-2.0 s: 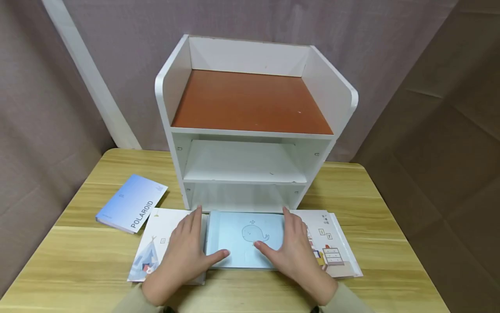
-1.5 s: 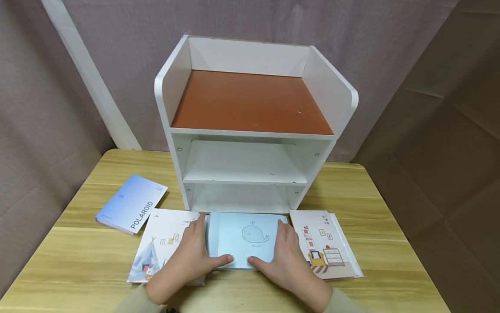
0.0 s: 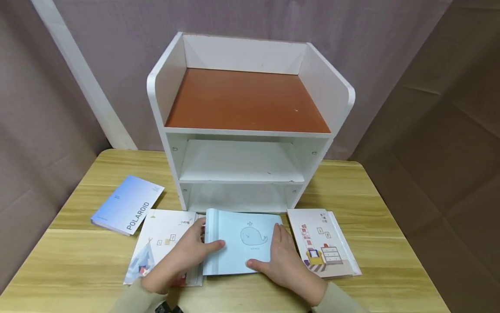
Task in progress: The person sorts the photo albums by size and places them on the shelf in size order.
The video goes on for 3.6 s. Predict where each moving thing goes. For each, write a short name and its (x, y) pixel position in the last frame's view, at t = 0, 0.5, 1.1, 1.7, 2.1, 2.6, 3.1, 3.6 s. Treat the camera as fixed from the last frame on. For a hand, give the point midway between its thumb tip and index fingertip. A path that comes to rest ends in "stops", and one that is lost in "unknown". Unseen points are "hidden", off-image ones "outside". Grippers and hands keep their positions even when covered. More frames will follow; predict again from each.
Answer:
light blue whale photo album: (243, 242) (238, 241) (236, 239) (233, 232) (234, 231) (241, 220) (251, 193) (252, 172)
left hand: (228, 230) (222, 227) (215, 225) (210, 219) (209, 217) (210, 210) (213, 199) (210, 179)
right hand: (271, 240) (274, 228) (280, 223) (279, 226) (275, 231) (287, 220) (302, 196) (306, 180)

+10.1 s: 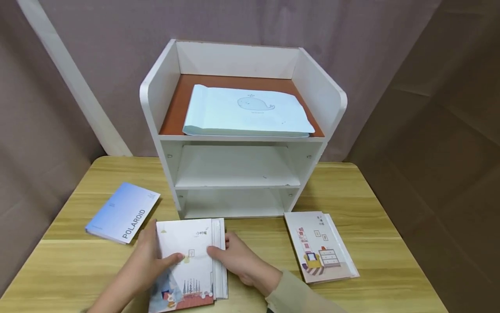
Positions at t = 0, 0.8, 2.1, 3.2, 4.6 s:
white photo album with tent picture: (190, 263) (213, 252) (223, 221) (213, 191) (209, 172)
left hand: (178, 235) (200, 230) (214, 225) (205, 206) (202, 193)
right hand: (220, 243) (241, 230) (255, 207) (245, 216) (240, 198)

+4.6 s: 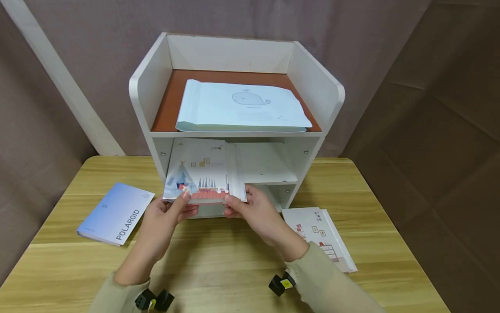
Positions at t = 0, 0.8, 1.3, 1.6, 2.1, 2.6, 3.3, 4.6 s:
white photo album with furniture picture: (318, 240) (318, 240) (318, 240) (318, 240) (318, 240) (317, 243) (313, 243) (304, 247)
left hand: (197, 192) (198, 186) (222, 204) (242, 216) (272, 232) (299, 245) (306, 248) (296, 252)
right hand: (237, 196) (237, 189) (265, 204) (290, 213) (315, 218) (331, 221) (333, 226) (324, 221)

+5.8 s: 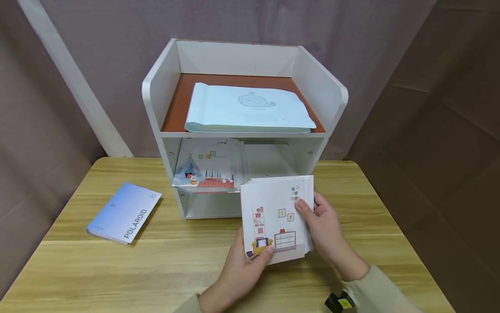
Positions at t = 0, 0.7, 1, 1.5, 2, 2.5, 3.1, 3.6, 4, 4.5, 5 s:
white photo album with furniture picture: (277, 219) (265, 206) (260, 193) (266, 186) (266, 182) (271, 178) (271, 175) (269, 169) (268, 165) stops
left hand: (275, 233) (265, 217) (262, 206) (264, 209) (263, 204) (268, 199) (267, 196) (268, 191) (265, 183) (263, 180) (264, 187)
right hand: (304, 197) (294, 201) (292, 207) (295, 205) (295, 200) (301, 194) (296, 197) (297, 190) (295, 187) (293, 183) (293, 188)

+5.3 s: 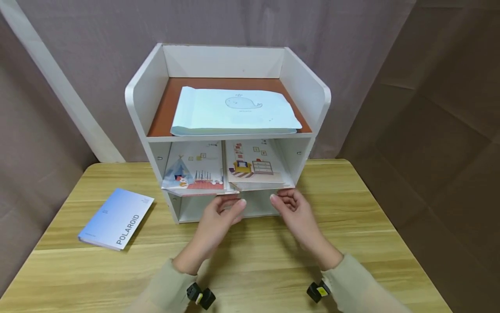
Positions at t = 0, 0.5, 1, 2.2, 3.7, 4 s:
small blue Polaroid album: (116, 218) (116, 218) (116, 218) (121, 215) (131, 233) (137, 237)
left hand: (250, 198) (230, 219) (191, 227) (128, 209) (135, 221) (137, 230)
right hand: (283, 195) (269, 207) (239, 219) (165, 223) (159, 228) (162, 233)

